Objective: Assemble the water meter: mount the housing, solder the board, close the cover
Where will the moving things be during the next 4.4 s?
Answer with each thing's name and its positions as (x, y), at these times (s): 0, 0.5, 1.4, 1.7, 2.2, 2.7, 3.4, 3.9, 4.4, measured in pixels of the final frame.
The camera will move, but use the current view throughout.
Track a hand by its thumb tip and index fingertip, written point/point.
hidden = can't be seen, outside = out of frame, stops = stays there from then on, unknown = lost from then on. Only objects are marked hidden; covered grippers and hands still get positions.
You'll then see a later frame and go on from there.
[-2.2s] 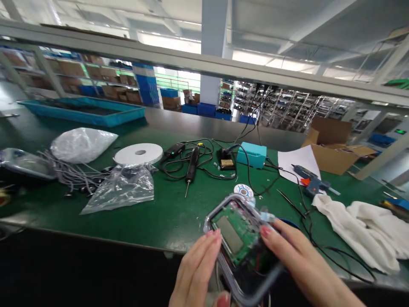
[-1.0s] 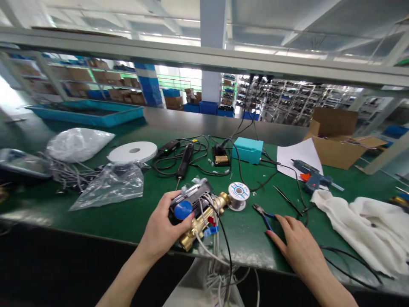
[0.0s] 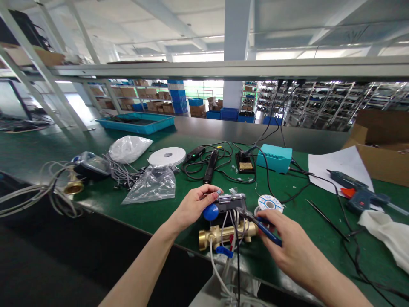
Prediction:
blue-handled cutting pliers: (261, 225) (239, 214) (233, 206) (233, 206) (234, 204) (236, 205) (254, 203) (253, 202) (251, 200)
left hand: (219, 195)/(222, 194) (220, 196)/(222, 194) (220, 196)/(222, 194) (220, 195)/(221, 194) (221, 193)/(223, 194) (215, 182)/(218, 188) (240, 187)/(230, 193) (238, 193)/(235, 194) (240, 193)/(236, 195)
right hand: (262, 232)/(254, 223) (242, 217)/(238, 207) (240, 204)/(241, 203) (242, 205)/(242, 205) (243, 203)/(241, 200) (245, 203)/(244, 202) (261, 205)/(260, 203) (260, 205)/(259, 203) (256, 203)/(258, 203)

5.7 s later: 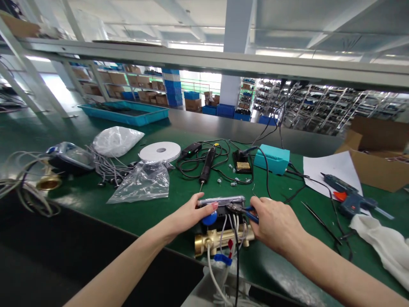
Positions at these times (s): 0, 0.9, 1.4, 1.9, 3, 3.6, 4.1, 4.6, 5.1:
clear meter cover with circuit board: (221, 201) (220, 197) (220, 198) (223, 205) (224, 207) stops
blue-handled cutting pliers: (248, 214) (269, 219) (308, 240) stops
metal tweezers: (321, 223) (321, 223) (321, 223) (334, 213) (259, 235) (250, 247) (250, 239) (256, 245) (235, 247)
left hand: (215, 203)/(204, 195) (219, 203)/(209, 199) (220, 203)/(210, 198) (218, 218)/(203, 193) (220, 222)/(203, 194) (221, 227)/(197, 196) (221, 226)/(194, 196) (221, 224)/(195, 195) (222, 227)/(194, 195)
right hand: (253, 216)/(254, 214) (270, 226)/(272, 234) (319, 227)/(327, 228) (339, 221)/(337, 219) (287, 234)/(278, 234) (270, 258)/(258, 250) (266, 251)/(256, 245) (283, 259)/(275, 246) (263, 260)/(255, 247)

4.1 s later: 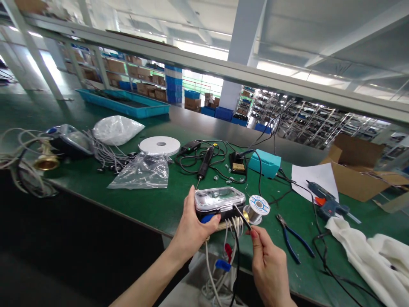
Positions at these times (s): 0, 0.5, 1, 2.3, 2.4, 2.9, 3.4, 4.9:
water meter with black housing and brass pipe: (220, 215) (224, 217) (223, 216) (222, 216) (220, 214) (219, 210) (200, 212) (188, 201)
clear meter cover with circuit board: (220, 199) (223, 200) (222, 200) (223, 179) (220, 178) (226, 173) (222, 190) (222, 223)
metal tweezers: (245, 220) (251, 223) (234, 223) (257, 193) (288, 192) (298, 210) (305, 225) (305, 225)
left hand: (218, 214)/(194, 187) (218, 212)/(195, 186) (219, 215)/(195, 186) (221, 224)/(201, 191) (221, 222)/(200, 191) (221, 220)/(202, 182) (199, 218)/(209, 191) (194, 223)/(191, 199)
right hand: (255, 236)/(247, 233) (269, 240)/(263, 232) (254, 238)/(247, 231) (275, 199)/(270, 209) (301, 207)/(294, 211) (296, 207)/(295, 204) (215, 199)/(223, 187) (236, 217)/(235, 213)

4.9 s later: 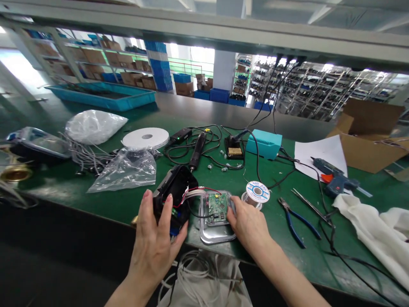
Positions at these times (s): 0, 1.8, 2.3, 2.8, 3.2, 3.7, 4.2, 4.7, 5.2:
clear meter cover with circuit board: (217, 216) (212, 202) stops
black electric screwdriver: (197, 151) (197, 151) (197, 151) (201, 147) (241, 112) (253, 150) (264, 148) (252, 133) (249, 141)
right hand: (232, 207)/(231, 202) (318, 173)/(311, 174) (202, 149)/(204, 145) (194, 129)/(198, 126) (218, 108)/(219, 107) (257, 110)/(228, 116) (270, 103)/(222, 124) (243, 116)/(232, 122) (225, 135)/(230, 131)

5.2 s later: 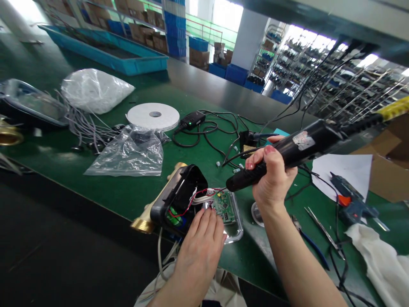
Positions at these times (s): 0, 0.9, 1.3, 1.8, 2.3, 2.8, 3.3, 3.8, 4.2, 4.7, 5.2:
black electric screwdriver: (284, 156) (274, 146) (341, 150) (356, 172) (312, 186) (298, 177) (293, 168) (312, 132) (304, 123) (231, 123) (226, 135)
left hand: (223, 230)/(220, 218) (226, 232)/(222, 215) (219, 222)/(226, 208) (222, 228)/(226, 221) (215, 235)/(221, 223) (214, 236)/(219, 223) (212, 236)/(219, 224) (227, 222)/(225, 212) (217, 229)/(227, 228) (218, 227)/(225, 225) unknown
right hand: (266, 149)/(272, 143) (250, 146)/(259, 140) (315, 143)/(325, 134) (325, 172)/(341, 161) (277, 187)/(289, 175) (248, 191)/(261, 183) (267, 170)/(272, 157) (291, 122)/(289, 113) (271, 121)/(278, 111) (216, 105)/(223, 112) (219, 128)/(223, 124)

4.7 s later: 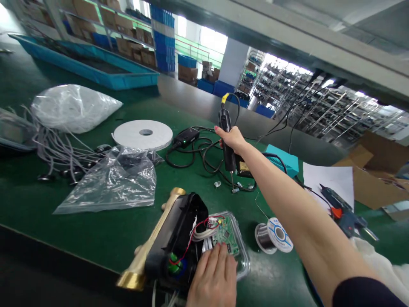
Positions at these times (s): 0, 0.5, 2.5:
black electric screwdriver: (228, 141) (222, 151) hidden
right hand: (214, 125)/(221, 131) (216, 147)/(220, 142) unknown

